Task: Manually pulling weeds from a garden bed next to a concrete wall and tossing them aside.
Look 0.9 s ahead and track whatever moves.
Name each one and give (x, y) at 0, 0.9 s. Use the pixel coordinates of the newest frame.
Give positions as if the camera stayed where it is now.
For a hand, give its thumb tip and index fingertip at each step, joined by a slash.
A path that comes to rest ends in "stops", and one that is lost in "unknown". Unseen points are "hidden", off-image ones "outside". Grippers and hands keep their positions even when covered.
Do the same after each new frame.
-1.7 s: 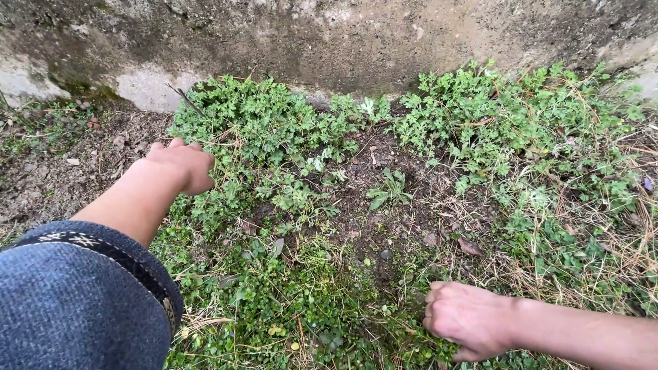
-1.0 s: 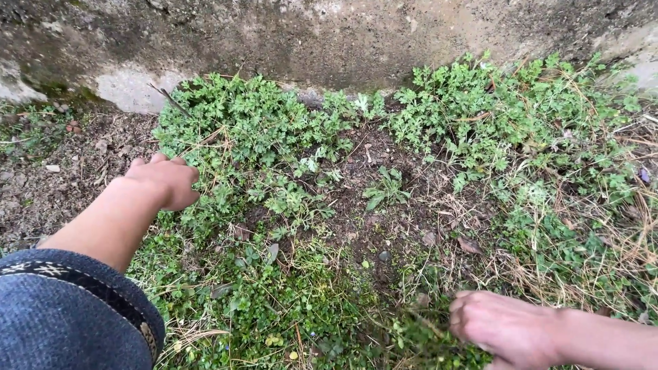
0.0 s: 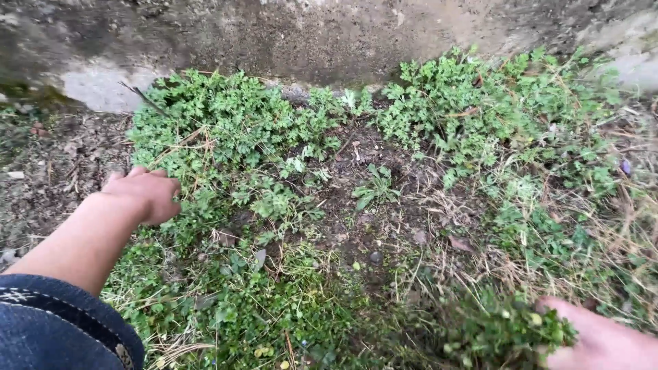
large clump of small-leaved weeds: (506, 331) (528, 316)
right hand: (528, 298)/(492, 348) (524, 283)/(538, 279)

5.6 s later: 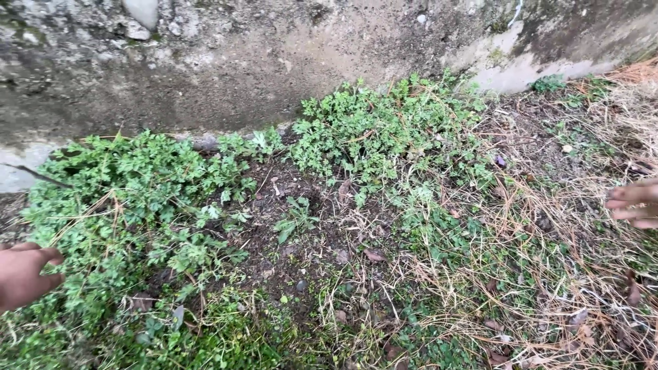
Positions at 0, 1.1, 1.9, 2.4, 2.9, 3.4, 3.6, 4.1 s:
left hand: (68, 274)/(59, 260) outside outside (15, 333)/(17, 315) outside/(3, 325) (6, 334)/(14, 329) outside/(2, 323) outside
right hand: (598, 193)/(593, 189) (257, 263)/(254, 260) (239, 293)/(234, 283) (211, 312)/(241, 282) (235, 304)/(248, 297) (232, 300)/(250, 299) (223, 319)/(253, 301) (233, 306)/(244, 312)

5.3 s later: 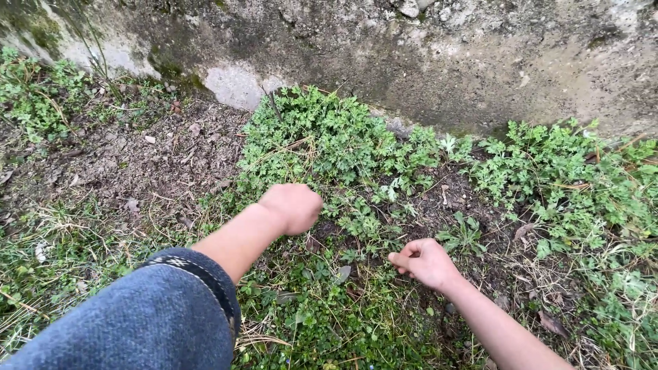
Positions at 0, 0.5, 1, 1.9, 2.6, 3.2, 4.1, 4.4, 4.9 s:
left hand: (310, 220)/(307, 220) (361, 289)/(373, 274) (357, 298)/(374, 263) (342, 316)/(373, 287) (340, 313)/(373, 285) (347, 316)/(366, 297) (345, 333)/(363, 310) (347, 333)/(366, 305) (349, 328)/(366, 304)
right hand: (393, 258)/(394, 262) (385, 269)/(379, 266) (383, 262)/(379, 263) (373, 274)/(375, 273) (382, 269)/(388, 275) (385, 272)/(384, 279) (379, 281)/(371, 267) (377, 272)/(375, 267) (383, 262)/(376, 265)

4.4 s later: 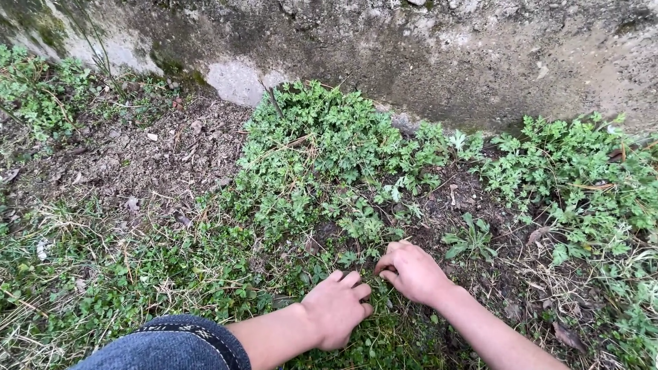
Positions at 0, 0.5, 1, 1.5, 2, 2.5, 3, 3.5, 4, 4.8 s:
left hand: (347, 343)/(367, 313) (349, 336)/(368, 311) (349, 338)/(368, 311) (346, 337)/(368, 311) (345, 338)/(368, 311) (346, 336)/(371, 312) (342, 335)/(370, 310) (341, 332)/(371, 310) (340, 331)/(371, 309) (342, 324)/(374, 302)
right hand: (380, 277)/(378, 272) (386, 267)/(380, 270) (376, 276)/(381, 276) (382, 274)/(381, 280) (382, 271)/(380, 269) (382, 271)/(380, 272) (375, 274)/(384, 284) (375, 270)/(385, 276) (369, 268)/(386, 278) (379, 266)/(386, 279)

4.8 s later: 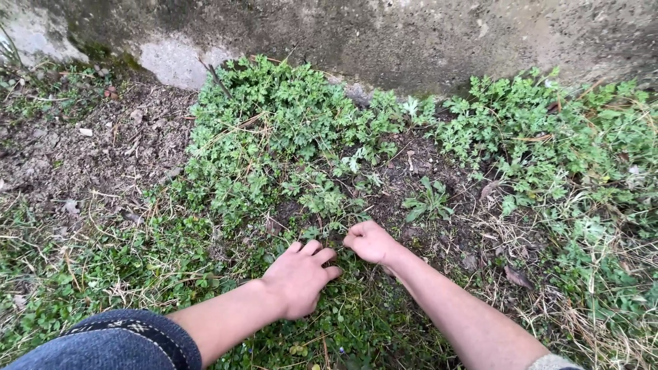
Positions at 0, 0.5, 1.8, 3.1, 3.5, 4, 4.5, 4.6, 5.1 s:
left hand: (311, 297)/(341, 272) (311, 294)/(344, 269) (365, 197)/(366, 213) (298, 253)/(303, 253) (329, 254)/(334, 244) (313, 281)/(325, 267) (307, 273)/(323, 259) (306, 279)/(327, 259) (291, 293)/(304, 286)
right hand: (344, 238)/(351, 249) (355, 242)/(361, 253) (373, 209)/(375, 226) (360, 234)/(355, 232) (361, 235)/(356, 236) (342, 243)/(344, 237) (334, 276)/(334, 278) (329, 289)/(322, 289) (342, 258)/(333, 259)

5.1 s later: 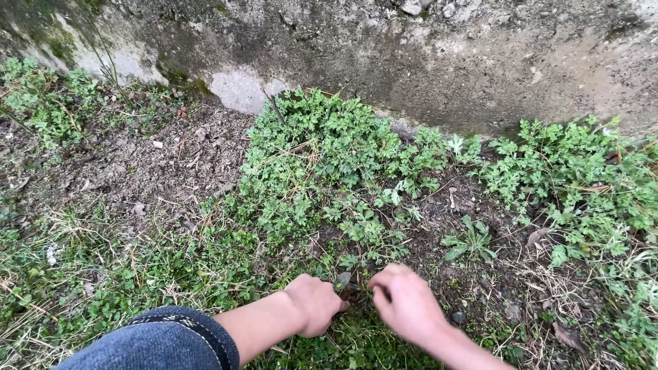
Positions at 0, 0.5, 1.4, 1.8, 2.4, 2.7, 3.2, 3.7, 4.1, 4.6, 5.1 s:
thin green weed stem: hidden hidden hidden hidden (392, 262) (376, 264) (377, 241) (361, 243) (358, 239) (342, 226) (337, 229)
left hand: (325, 318)/(338, 313) (324, 321)/(342, 309) (323, 319)/(339, 311) (320, 322)/(336, 311) (328, 309)/(357, 297) (374, 263)/(371, 258) (359, 258)/(362, 279) (344, 255)/(347, 277) (350, 252)/(350, 278) (340, 240)/(347, 259) (338, 246)/(347, 262)
right hand: (378, 289)/(368, 289) (360, 285)/(373, 284) (375, 273)/(373, 280) (381, 269)/(381, 278) (390, 255)/(390, 258) (378, 267)/(377, 264) (405, 264)/(405, 261) (397, 298)/(408, 294) (403, 301)/(407, 294) (412, 296)/(407, 305) (408, 287)/(407, 285)

